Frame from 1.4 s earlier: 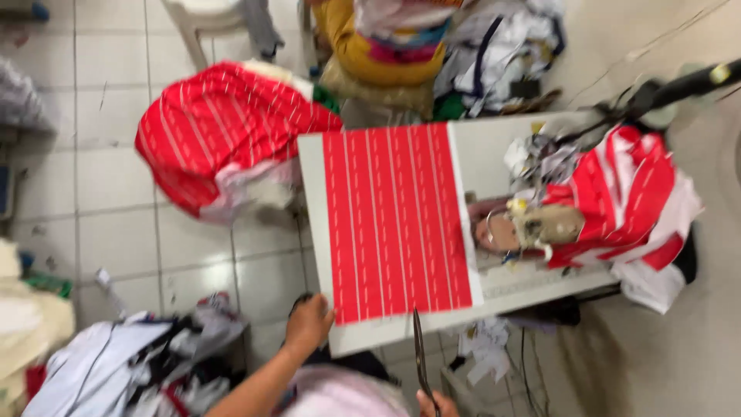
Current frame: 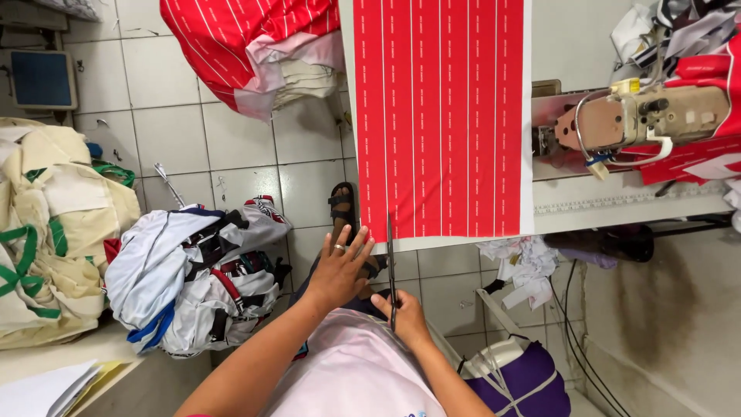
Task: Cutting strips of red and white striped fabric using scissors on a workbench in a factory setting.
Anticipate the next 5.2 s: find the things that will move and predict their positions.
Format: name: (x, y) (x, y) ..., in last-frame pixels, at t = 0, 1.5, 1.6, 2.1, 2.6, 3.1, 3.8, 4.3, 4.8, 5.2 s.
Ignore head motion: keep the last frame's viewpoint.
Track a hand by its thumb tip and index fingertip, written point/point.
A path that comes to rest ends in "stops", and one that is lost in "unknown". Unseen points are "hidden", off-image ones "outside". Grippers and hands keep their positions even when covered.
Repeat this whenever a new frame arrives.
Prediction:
large dark metal scissors: (391, 276) (388, 156) (389, 141) (388, 109) (423, 249) (417, 278) (413, 250) (418, 207) (418, 162) (418, 134)
left hand: (365, 282)/(373, 241) (361, 254)/(373, 247) (361, 251)/(372, 247) (359, 245)/(369, 244) (375, 259)/(396, 225) (378, 272)/(396, 235) (377, 275)/(396, 237) (378, 274)/(398, 238) (374, 266)/(395, 238) (377, 254)/(395, 240)
right hand: (374, 297)/(392, 309) (370, 180)/(387, 193) (372, 164)/(385, 182) (371, 133)/(386, 150) (423, 279)/(434, 291) (406, 303)/(413, 311) (396, 274)/(408, 291) (401, 225)/(411, 245) (399, 183)/(411, 203) (401, 157)/(403, 172)

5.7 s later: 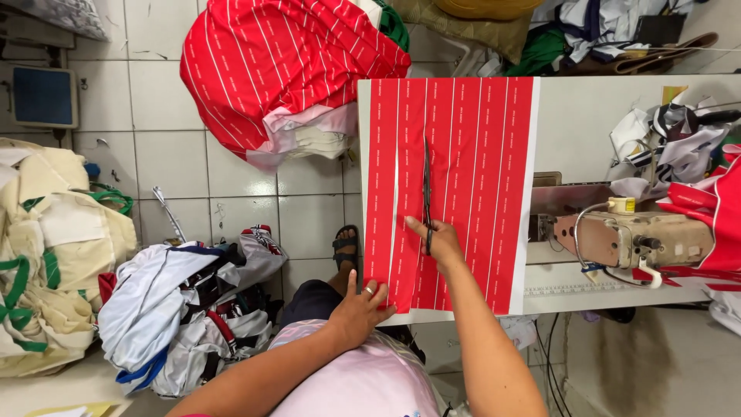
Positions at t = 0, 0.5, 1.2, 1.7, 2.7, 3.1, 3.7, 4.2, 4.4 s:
large dark metal scissors: (427, 197) (446, 340) (430, 337) (439, 305) (449, 236) (450, 209) (458, 211) (476, 368) (475, 363)
left hand: (373, 321)/(393, 307) (394, 340)/(408, 308) (398, 343)/(415, 307) (399, 342)/(417, 307) (402, 338)/(416, 309) (400, 330)/(415, 309) (404, 332)/(416, 309) (431, 346)/(441, 305) (432, 346)/(439, 306)
right hand: (407, 219)/(417, 232) (442, 369)/(449, 386) (412, 362)/(421, 377) (420, 325)/(427, 342) (427, 261)/(448, 275) (429, 234)/(448, 249) (449, 226)/(453, 247) (477, 395)/(486, 414) (480, 388)/(474, 404)

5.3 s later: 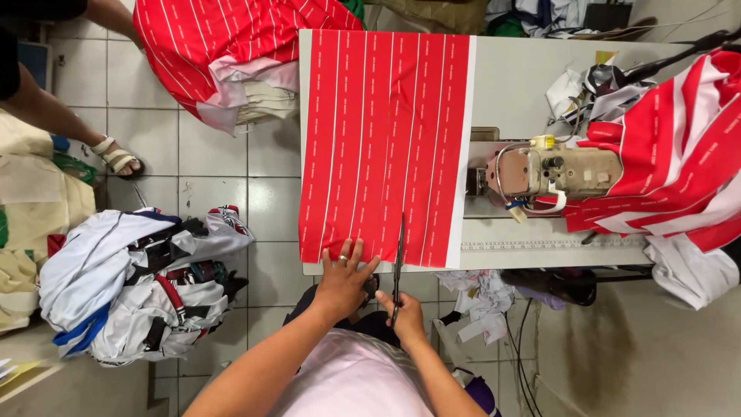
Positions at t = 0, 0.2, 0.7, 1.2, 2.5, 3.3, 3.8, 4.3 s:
large dark metal scissors: (398, 269) (400, 251) (405, 222) (410, 191) (421, 150) (417, 299) (419, 279) (423, 255)
left hand: (362, 295)/(378, 258) (361, 295)/(378, 259) (367, 290)/(379, 257) (365, 288)/(382, 259) (368, 280)/(379, 260) (386, 294)/(402, 258) stops
right hand: (377, 293)/(387, 309) (377, 271)/(385, 288) (385, 243)/(395, 259) (389, 214)/(402, 230) (411, 162)/(413, 189) (404, 317)/(406, 330) (399, 299)/(405, 315) (403, 273)/(410, 292)

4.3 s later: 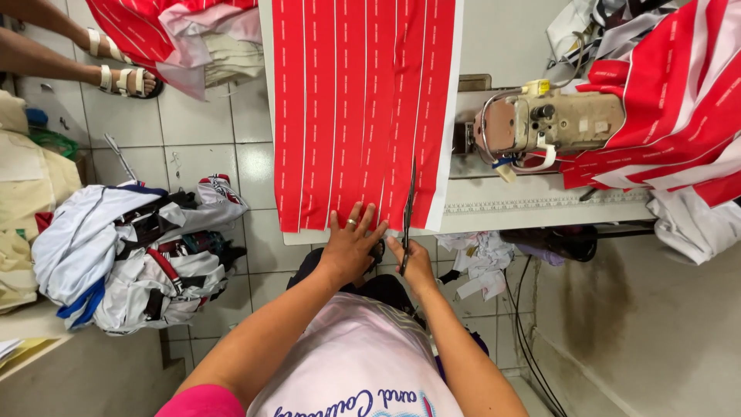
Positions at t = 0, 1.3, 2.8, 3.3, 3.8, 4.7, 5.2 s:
large dark metal scissors: (408, 218) (421, 149) (428, 117) (427, 298) (423, 277) (426, 242) (432, 219)
left hand: (368, 261)/(387, 224) (367, 258)/(386, 225) (365, 253)/(383, 226) (384, 249)/(407, 224) (387, 257)/(406, 227) (391, 253)/(413, 221) (394, 247)/(411, 221)
right hand: (386, 237)/(395, 256) (402, 170)/(410, 192) (416, 133)/(423, 159) (424, 322)/(426, 338) (415, 292)/(411, 307) (404, 262)/(413, 281) (411, 238)/(422, 257)

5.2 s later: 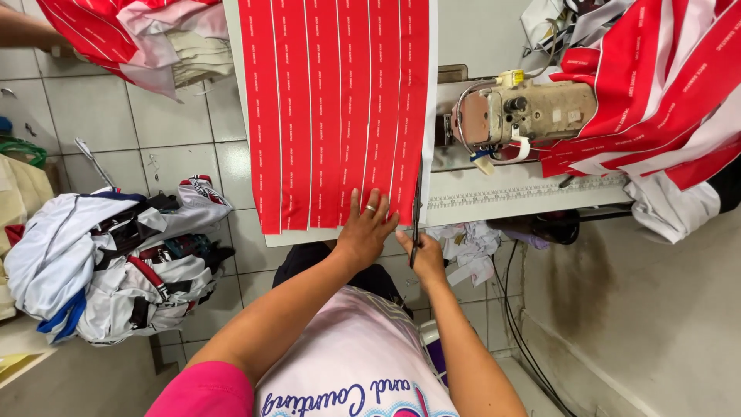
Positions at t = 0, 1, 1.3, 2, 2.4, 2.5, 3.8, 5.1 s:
large dark metal scissors: (416, 213) (420, 185) (422, 174) (426, 137) (429, 121) (429, 109) (456, 223) (381, 206)
red fabric panel with white stripes: (339, 110) (339, 103) (339, 101) (336, 96) (337, 95) (338, 96) (364, 121) (346, 105)
left hand: (379, 243)/(395, 217) (373, 241)/(395, 219) (371, 242)/(394, 219) (369, 239)/(394, 220) (368, 235)/(393, 220) (368, 233)/(392, 219) (367, 254)/(347, 210) (283, 208)/(284, 166)
right hand: (396, 233)/(407, 251) (398, 203)/(412, 222) (399, 193)/(410, 216) (398, 156)/(413, 179) (405, 143)/(420, 163) (402, 128)/(418, 152) (461, 264)/(467, 264) (372, 236)/(386, 230)

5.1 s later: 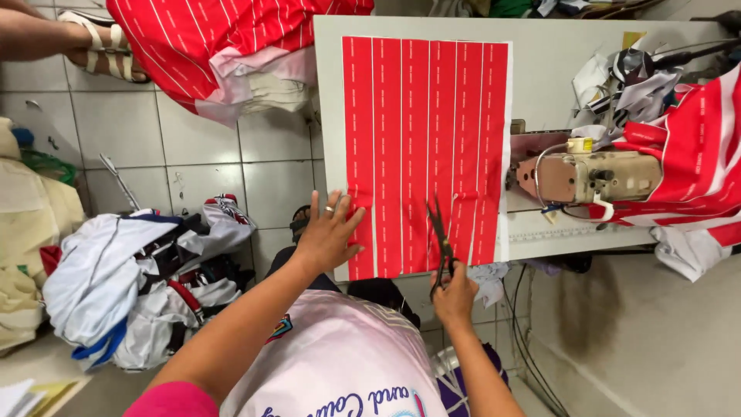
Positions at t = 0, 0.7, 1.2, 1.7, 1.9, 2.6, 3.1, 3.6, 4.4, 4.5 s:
large dark metal scissors: (442, 246) (387, 285) (369, 252) (368, 231) (369, 230) (370, 192) (367, 158) (363, 134) (404, 234) (407, 277)
left hand: (359, 248)/(363, 209) (345, 271)/(352, 233) (345, 258)/(350, 216) (345, 258)/(351, 216) (346, 256)/(353, 215) (344, 227)/(352, 182) (344, 229)/(351, 184) (344, 227)/(351, 183) (350, 236)/(354, 191) (365, 245)/(363, 199)
right hand: (433, 274)/(446, 268) (385, 316)/(393, 321) (359, 280)/(364, 290) (353, 257)/(364, 273) (353, 253)/(365, 268) (352, 220)/(366, 235) (349, 186)/(364, 202) (342, 165)/(360, 180) (399, 267)/(407, 281) (403, 305)/(407, 315)

